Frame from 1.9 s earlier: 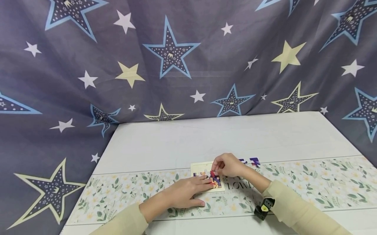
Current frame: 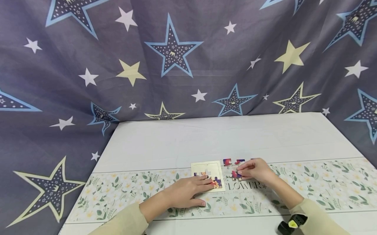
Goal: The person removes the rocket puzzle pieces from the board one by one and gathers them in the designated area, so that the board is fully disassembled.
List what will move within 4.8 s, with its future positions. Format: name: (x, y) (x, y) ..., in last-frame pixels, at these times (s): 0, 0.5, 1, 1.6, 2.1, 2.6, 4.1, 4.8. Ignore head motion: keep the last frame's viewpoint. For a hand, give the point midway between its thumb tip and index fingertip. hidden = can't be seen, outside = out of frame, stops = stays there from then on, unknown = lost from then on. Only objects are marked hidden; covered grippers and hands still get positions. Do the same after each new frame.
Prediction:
red and purple edge puzzle piece: (237, 174) (257, 174) (262, 173) stops
right hand: (233, 171) (255, 171) (260, 170) (254, 163) (222, 165) (208, 173) (203, 170) (204, 165)

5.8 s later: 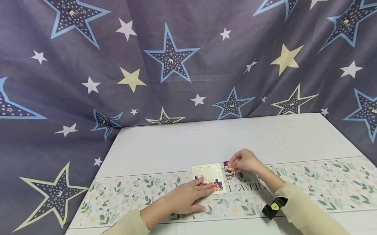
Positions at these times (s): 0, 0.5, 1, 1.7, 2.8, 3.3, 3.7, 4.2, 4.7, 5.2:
center puzzle piece with rocket porthole: (229, 170) (243, 175) (246, 177) hidden hidden (247, 177) (247, 177) (247, 177) hidden hidden
purple and white edge puzzle piece: (198, 177) (198, 177) (198, 177) (198, 177) (198, 177) (198, 177) (198, 177) (199, 178) (206, 175) (224, 172)
right hand: (225, 165) (237, 169) (240, 171) (223, 167) (204, 179) (201, 178) (199, 177) (197, 176) (204, 173) (222, 169)

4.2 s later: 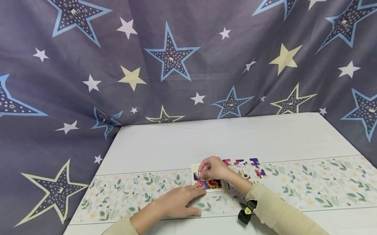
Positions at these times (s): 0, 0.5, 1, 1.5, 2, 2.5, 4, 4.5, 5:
purple and white edge puzzle piece: (199, 176) (205, 173) (222, 170) (232, 174) (230, 175) hidden hidden hidden hidden
right hand: (197, 174) (204, 171) (221, 167) (230, 171) (229, 172) (221, 174) (210, 179) stops

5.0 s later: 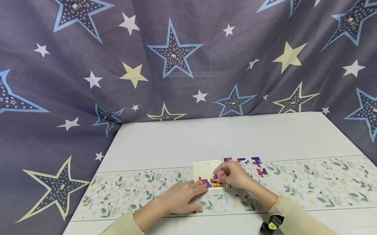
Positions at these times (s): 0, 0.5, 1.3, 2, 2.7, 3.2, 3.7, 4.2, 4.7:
orange and purple corner puzzle piece: (216, 181) (228, 184) (260, 187) (268, 187) stops
right hand: (212, 177) (222, 178) (253, 182) (262, 181) (238, 171) (214, 177) (207, 182) (206, 179) (206, 179)

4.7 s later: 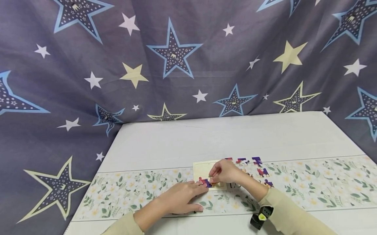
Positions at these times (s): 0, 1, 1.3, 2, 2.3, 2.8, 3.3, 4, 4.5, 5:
purple puzzle piece with red and orange flame: (210, 183) (215, 178) (226, 175) (246, 186) (252, 187) (253, 186) (256, 185) stops
left hand: (203, 197) (203, 198) (203, 197) (203, 196) (201, 193) (200, 188) (198, 179) (196, 176) (196, 175) unknown
right hand: (206, 179) (213, 176) (223, 173) (244, 183) (249, 184) (249, 183) (241, 179) (206, 180) (200, 181) unknown

